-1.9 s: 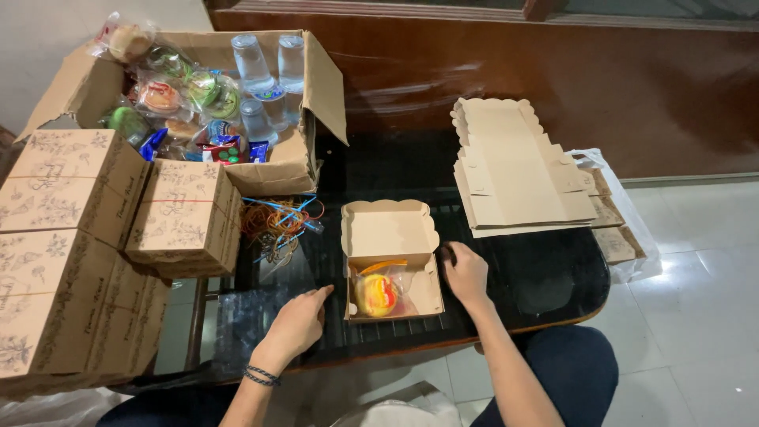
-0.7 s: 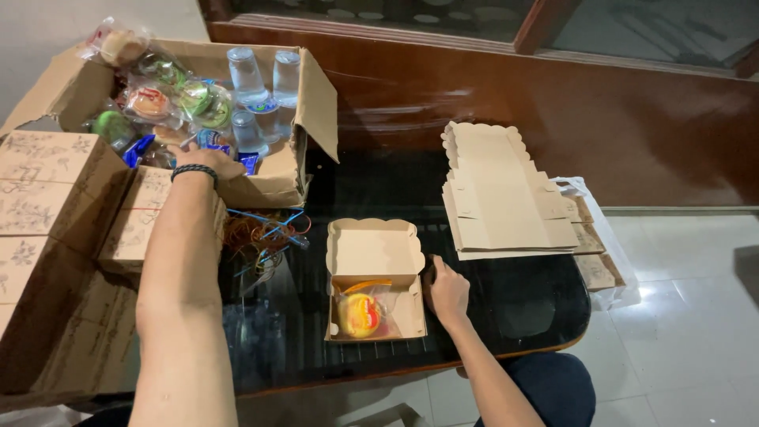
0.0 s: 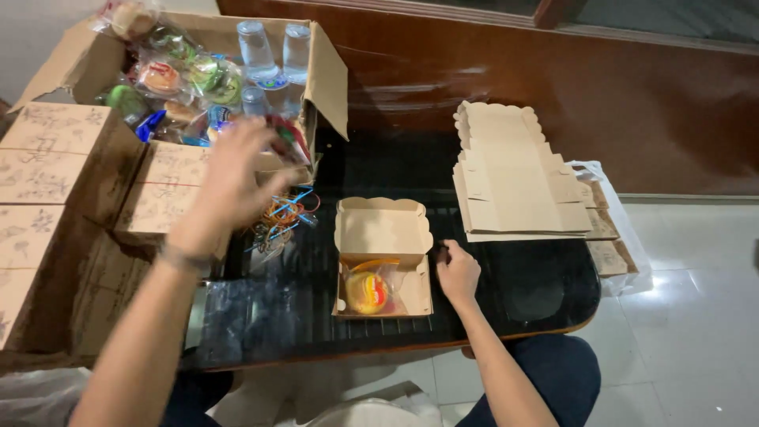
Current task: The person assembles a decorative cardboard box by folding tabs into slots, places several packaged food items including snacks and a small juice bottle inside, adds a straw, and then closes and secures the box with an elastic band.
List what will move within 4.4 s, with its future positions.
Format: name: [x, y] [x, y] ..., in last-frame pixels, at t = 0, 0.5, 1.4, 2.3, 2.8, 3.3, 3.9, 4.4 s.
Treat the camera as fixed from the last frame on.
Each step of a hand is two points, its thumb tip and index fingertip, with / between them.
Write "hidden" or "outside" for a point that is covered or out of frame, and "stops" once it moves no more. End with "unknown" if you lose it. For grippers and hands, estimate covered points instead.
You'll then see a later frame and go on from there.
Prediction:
red snack packet: [286, 140] [361, 279] [361, 281] [362, 288] stops
left hand: [297, 177]/[282, 136] [347, 309]/[342, 271] [363, 315]/[358, 286] [360, 319]/[346, 283] [372, 330]/[356, 278] [328, 286]/[315, 253] [285, 139]/[279, 105] [280, 141]/[260, 94]
right hand: [444, 252]/[443, 245] [461, 242]/[460, 230] [361, 312]/[362, 286] [357, 316]/[363, 288] [412, 286]/[404, 269] [433, 254]/[436, 238] [435, 252]/[435, 242] [444, 248]/[435, 242]

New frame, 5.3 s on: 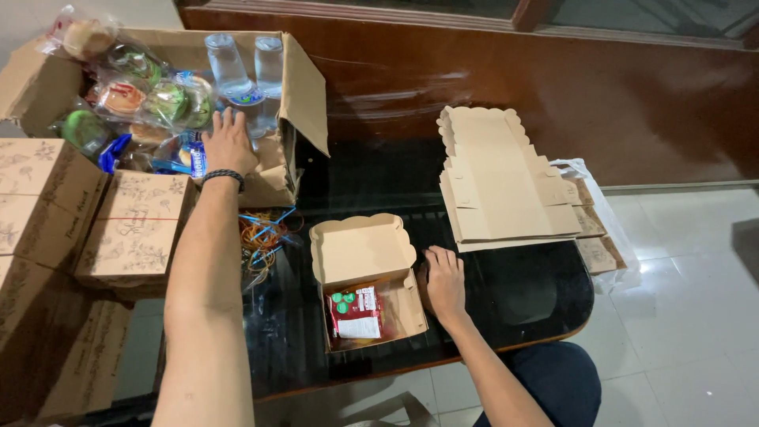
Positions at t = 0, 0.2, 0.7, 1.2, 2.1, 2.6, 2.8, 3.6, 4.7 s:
sealed clear water cup: hidden hidden hidden [234, 114] [251, 153] [304, 309] [323, 314] [409, 305] [388, 312]
left hand: [250, 151]/[240, 124] [248, 147]/[242, 126] [243, 144]/[233, 119] [251, 157]/[232, 123] [242, 154]/[220, 164] [315, 317]/[318, 294] [339, 327]/[325, 284] [396, 363]/[392, 316] [403, 362]/[384, 320]
right hand: [429, 263]/[425, 256] [433, 262]/[425, 255] [427, 262]/[425, 257] [433, 262]/[425, 256] [425, 267]/[425, 255] [430, 270]/[429, 261] [427, 274]/[429, 253] [400, 295]/[418, 262] [384, 290]/[403, 281]

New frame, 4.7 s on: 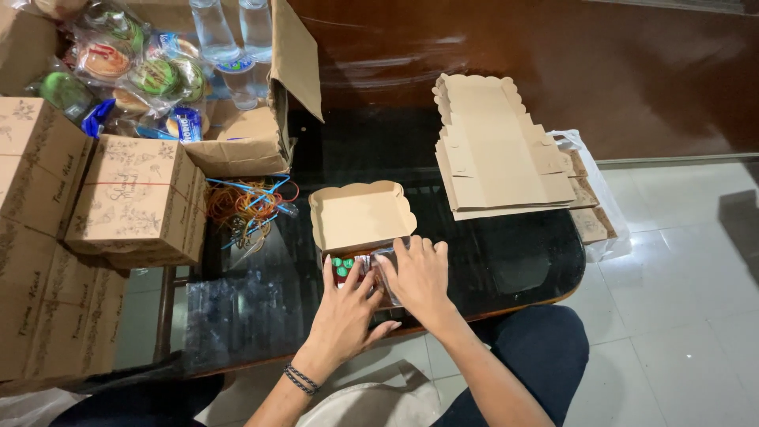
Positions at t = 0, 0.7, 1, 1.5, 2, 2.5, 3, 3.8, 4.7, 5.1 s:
blue straw: [247, 234] [247, 234] [247, 234] [247, 234] [247, 234] [247, 234] [247, 234] [247, 234] [256, 248] [255, 239]
left hand: [401, 322]/[382, 283] [394, 331]/[379, 283] [388, 329]/[370, 269] [381, 331]/[346, 275] [388, 325]/[360, 270] [338, 281]/[306, 250] [345, 288]/[314, 250] [229, 261]/[220, 243] [256, 281]/[251, 288] [249, 279]/[244, 278]
right hand: [381, 254]/[400, 246] [385, 248]/[399, 245] [383, 248]/[402, 244] [387, 242]/[399, 246] [405, 239]/[424, 212] [378, 258]/[413, 219] [359, 282]/[411, 215] [407, 239]/[424, 219] [405, 243]/[421, 226] [403, 245]/[421, 225]

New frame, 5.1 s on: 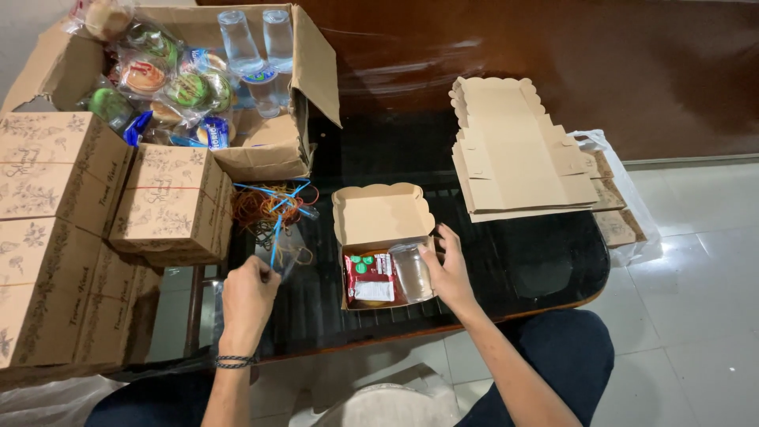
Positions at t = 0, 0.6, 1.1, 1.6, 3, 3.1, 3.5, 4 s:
decorative cardboard snack box: [384, 249] [384, 249] [384, 249] [384, 249] [384, 249] [384, 249] [385, 248] [392, 264]
blue straw: [276, 241] [257, 232] [249, 238] [346, 250] [403, 296] stops
left hand: [270, 279]/[266, 278] [230, 253]/[238, 242] [224, 254]/[233, 246] [316, 264]/[322, 260] [335, 280]/[342, 268] [318, 268]/[317, 253] [344, 265]/[325, 236] [338, 260]/[336, 238]
right hand: [419, 248]/[437, 228] [418, 250]/[437, 229] [418, 249]/[436, 229] [426, 249]/[438, 226] [445, 238]/[449, 224] [444, 239]/[449, 222] [429, 239]/[430, 220] [434, 238]/[426, 235]

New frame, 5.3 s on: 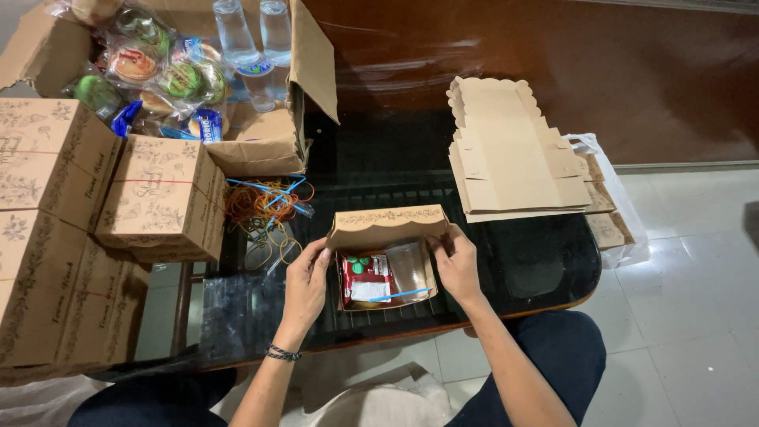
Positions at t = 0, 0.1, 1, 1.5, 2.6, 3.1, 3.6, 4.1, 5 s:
decorative cardboard snack box: [387, 259] [387, 262] [383, 254] [388, 267] [387, 272] [387, 272] [386, 273] [372, 248] [368, 245]
left hand: [325, 250]/[338, 239] [324, 252]/[337, 240] [328, 245]/[335, 233] [329, 267]/[337, 249] [331, 259]/[337, 244] [326, 277]/[338, 246] [338, 319]/[330, 245] [330, 290]/[307, 242] [329, 284]/[320, 242]
right hand: [432, 237]/[430, 234] [431, 235]/[427, 231] [431, 236]/[431, 239] [428, 248]/[424, 240] [429, 243]/[419, 240] [430, 267]/[415, 237] [428, 309]/[421, 233] [411, 280]/[422, 224] [409, 272]/[410, 238]

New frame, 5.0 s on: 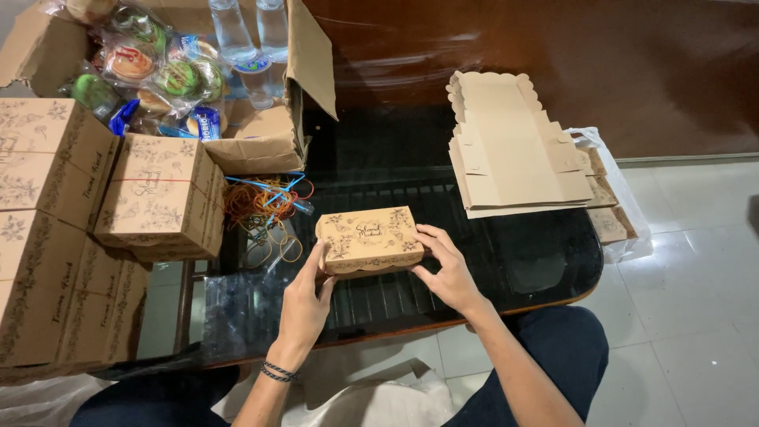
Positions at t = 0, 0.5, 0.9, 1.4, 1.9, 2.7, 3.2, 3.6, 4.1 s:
left hand: [329, 281]/[320, 239] [328, 282]/[329, 248] [331, 284]/[330, 252] [336, 282]/[330, 249] [327, 286]/[331, 255] [371, 296]/[364, 246] [357, 263]/[352, 238] [360, 275]/[328, 237] [293, 253]/[274, 244]
right hand: [410, 269]/[411, 234] [409, 270]/[410, 240] [404, 271]/[408, 244] [403, 272]/[408, 246] [397, 283]/[409, 249] [347, 298]/[361, 243] [396, 251]/[397, 224] [397, 248]/[405, 221] [436, 233]/[433, 214]

